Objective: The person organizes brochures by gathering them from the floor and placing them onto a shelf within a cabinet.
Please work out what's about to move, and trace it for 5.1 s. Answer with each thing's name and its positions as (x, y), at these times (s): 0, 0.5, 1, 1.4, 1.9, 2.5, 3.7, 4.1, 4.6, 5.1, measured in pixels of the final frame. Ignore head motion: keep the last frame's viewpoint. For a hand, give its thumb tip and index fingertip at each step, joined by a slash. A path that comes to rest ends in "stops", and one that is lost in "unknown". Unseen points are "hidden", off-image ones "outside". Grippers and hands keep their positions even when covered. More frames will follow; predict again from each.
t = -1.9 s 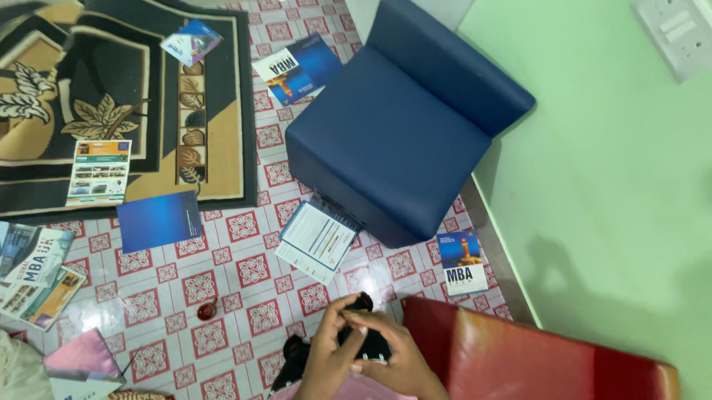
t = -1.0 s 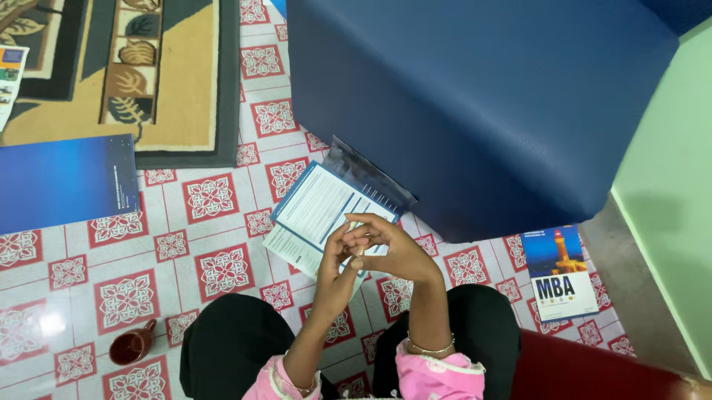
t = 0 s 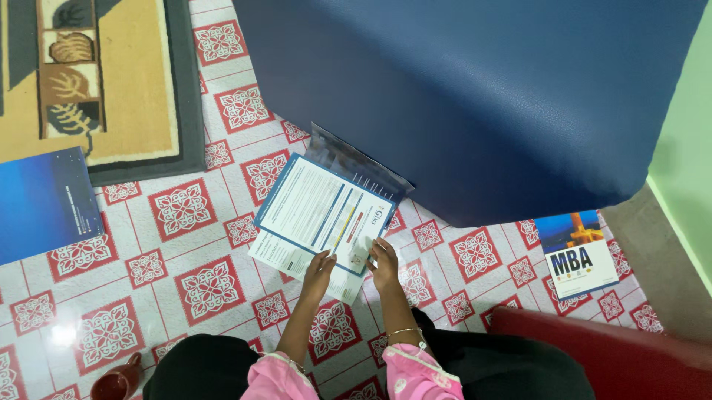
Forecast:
white GIMS brochure with blue border: (327, 213) (319, 198) (309, 197) (308, 195) (325, 206) (340, 284) (354, 301) (340, 338) (333, 326) (261, 235)
dark Edge brochure with white inside pages: (291, 258) (291, 258) (276, 245) (270, 242) (340, 258) (381, 296) (376, 310) (415, 273) (347, 320) (306, 280)
left hand: (335, 256)/(331, 250) (328, 250)/(324, 246) (337, 266)/(316, 252) (340, 257)/(314, 237) (332, 249)/(328, 239) (295, 281)/(293, 274) (315, 303)/(316, 292) (281, 299)/(282, 290) (276, 295)/(279, 287) (244, 307)/(252, 288)
right hand: (375, 242)/(377, 238) (361, 235)/(371, 233) (348, 232)/(348, 235) (340, 238)/(344, 241) (356, 242)/(355, 234) (395, 270)/(401, 266) (417, 285)/(419, 282) (504, 244)/(510, 241) (488, 326)/(501, 329) (410, 310)/(401, 309)

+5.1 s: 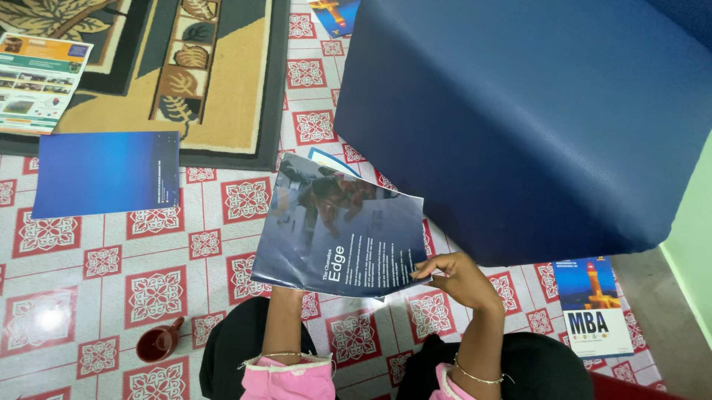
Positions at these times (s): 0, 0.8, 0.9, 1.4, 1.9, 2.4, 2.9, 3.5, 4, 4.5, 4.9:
white GIMS brochure with blue border: (330, 162) (320, 239) (322, 245) (347, 267) (333, 272) (335, 280) (358, 283) (350, 237) (363, 222) (347, 248) hidden
dark Edge brochure with white inside pages: (343, 231) (357, 217) (354, 221) (361, 233) (366, 243) (352, 231) (371, 247) (370, 237) (384, 228) (383, 227) (377, 232)
left hand: (288, 230)/(299, 219) (306, 234)/(307, 231) (308, 236)/(305, 231) (307, 247)/(317, 236) (293, 229)/(306, 249) (302, 249)/(306, 248) (360, 268)/(362, 250) (343, 237)/(345, 222) (331, 234)/(351, 212) (365, 258)/(370, 237) (354, 251)/(360, 242)
right hand: (425, 284)/(418, 277) (410, 268)/(413, 265) (407, 268)/(411, 267) (420, 264)/(421, 262) (428, 269)/(437, 274) (430, 268)/(427, 267) (362, 285)/(363, 250) (386, 270)/(381, 256) (358, 273)/(358, 252) (356, 273)/(357, 252) (354, 277)/(352, 255)

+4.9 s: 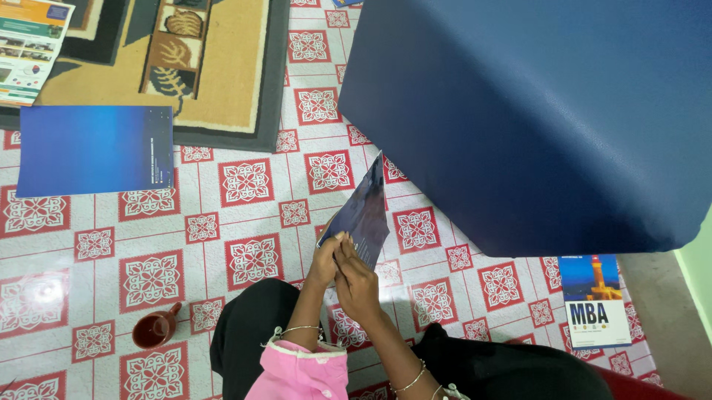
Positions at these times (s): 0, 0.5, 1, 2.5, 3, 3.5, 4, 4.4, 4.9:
dark Edge brochure with white inside pages: (362, 218) (367, 252) (367, 229) (369, 225) (366, 223) (327, 226) outside hidden hidden
left hand: (339, 239)/(344, 228) (315, 244)/(323, 240) (319, 233)/(321, 224) (334, 236)/(327, 218) (331, 234)/(325, 219) (292, 256)/(285, 248) outside unknown
right hand: (342, 268)/(338, 246) (400, 231)/(432, 208) (405, 232)/(406, 223) (396, 246)/(416, 209) (406, 241)/(410, 219) (387, 234)/(384, 213) (474, 391)/(431, 322) unknown

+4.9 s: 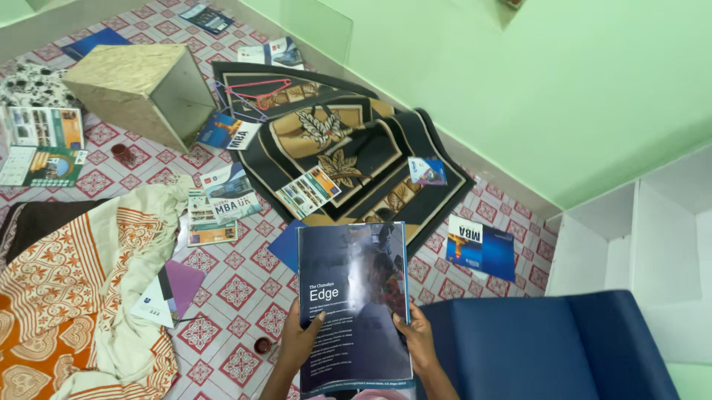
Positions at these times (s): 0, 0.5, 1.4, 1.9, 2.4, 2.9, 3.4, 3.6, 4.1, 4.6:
dark Edge brochure with white inside pages: (354, 306) (315, 271) (316, 212) (357, 207) (334, 233) (312, 240) (315, 244) (317, 245) (304, 244) (301, 236)
blue MBA brochure with lighthouse cover: (286, 244) (286, 244) (286, 244) (286, 244) (286, 244) (286, 244) (286, 244) (336, 240) (330, 255) (321, 229)
left hand: (324, 312)/(315, 292) (289, 289)/(250, 261) (297, 228)/(258, 213) (351, 223)/(315, 228) (328, 244)/(299, 243) (302, 246)/(281, 238) (308, 254)/(286, 244) (311, 255)/(290, 244) (301, 252)/(283, 241) (299, 248)/(279, 240)
right hand: (392, 315)/(392, 300) (355, 266)/(354, 252) (349, 202)/(345, 195) (381, 189)/(372, 183) (354, 221)/(351, 217) (329, 236)/(327, 232) (336, 246)/(335, 242) (339, 246)/(339, 246) (339, 256)/(348, 246) (331, 226)/(329, 221)

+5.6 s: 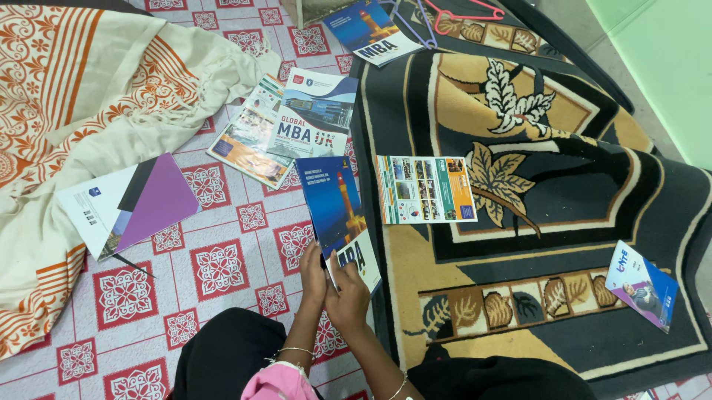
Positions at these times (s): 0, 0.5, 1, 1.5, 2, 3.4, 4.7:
blue MBA brochure with lighthouse cover: (338, 226) (347, 228) (362, 233) (383, 250) (386, 254) (468, 388) hidden
left hand: (319, 244)/(330, 241) (322, 238)/(335, 243) (322, 235)/(334, 244) (331, 246)/(346, 252) (337, 252)/(345, 249) (311, 329)/(284, 291) unknown
right hand: (331, 277)/(333, 251) (329, 281)/(334, 251) (329, 282)/(329, 259) (419, 239)/(426, 233) (410, 249)/(427, 234) (424, 296)/(441, 250) unknown

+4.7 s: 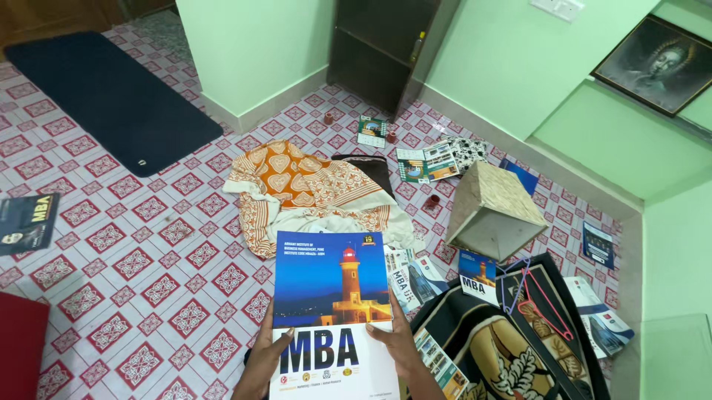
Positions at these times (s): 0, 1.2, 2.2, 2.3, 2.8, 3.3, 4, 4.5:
blue MBA brochure with lighthouse cover: (332, 317) (272, 169) (297, 74) (301, 72) (330, 49) (341, 41) (343, 25) (351, 38)
left hand: (293, 331)/(276, 301) (239, 167)/(236, 148) (273, 71)/(279, 68) (278, 71)/(283, 68) (309, 49)/(311, 46) (321, 42)/(323, 40) (325, 21)/(329, 21) (333, 41)/(335, 42)
right hand: (367, 327)/(387, 291) (292, 176)/(315, 160) (305, 79)/(328, 76) (310, 74)/(332, 74) (339, 51)/(356, 52) (351, 40)/(365, 41) (351, 27)/(366, 29) (361, 36)/(374, 37)

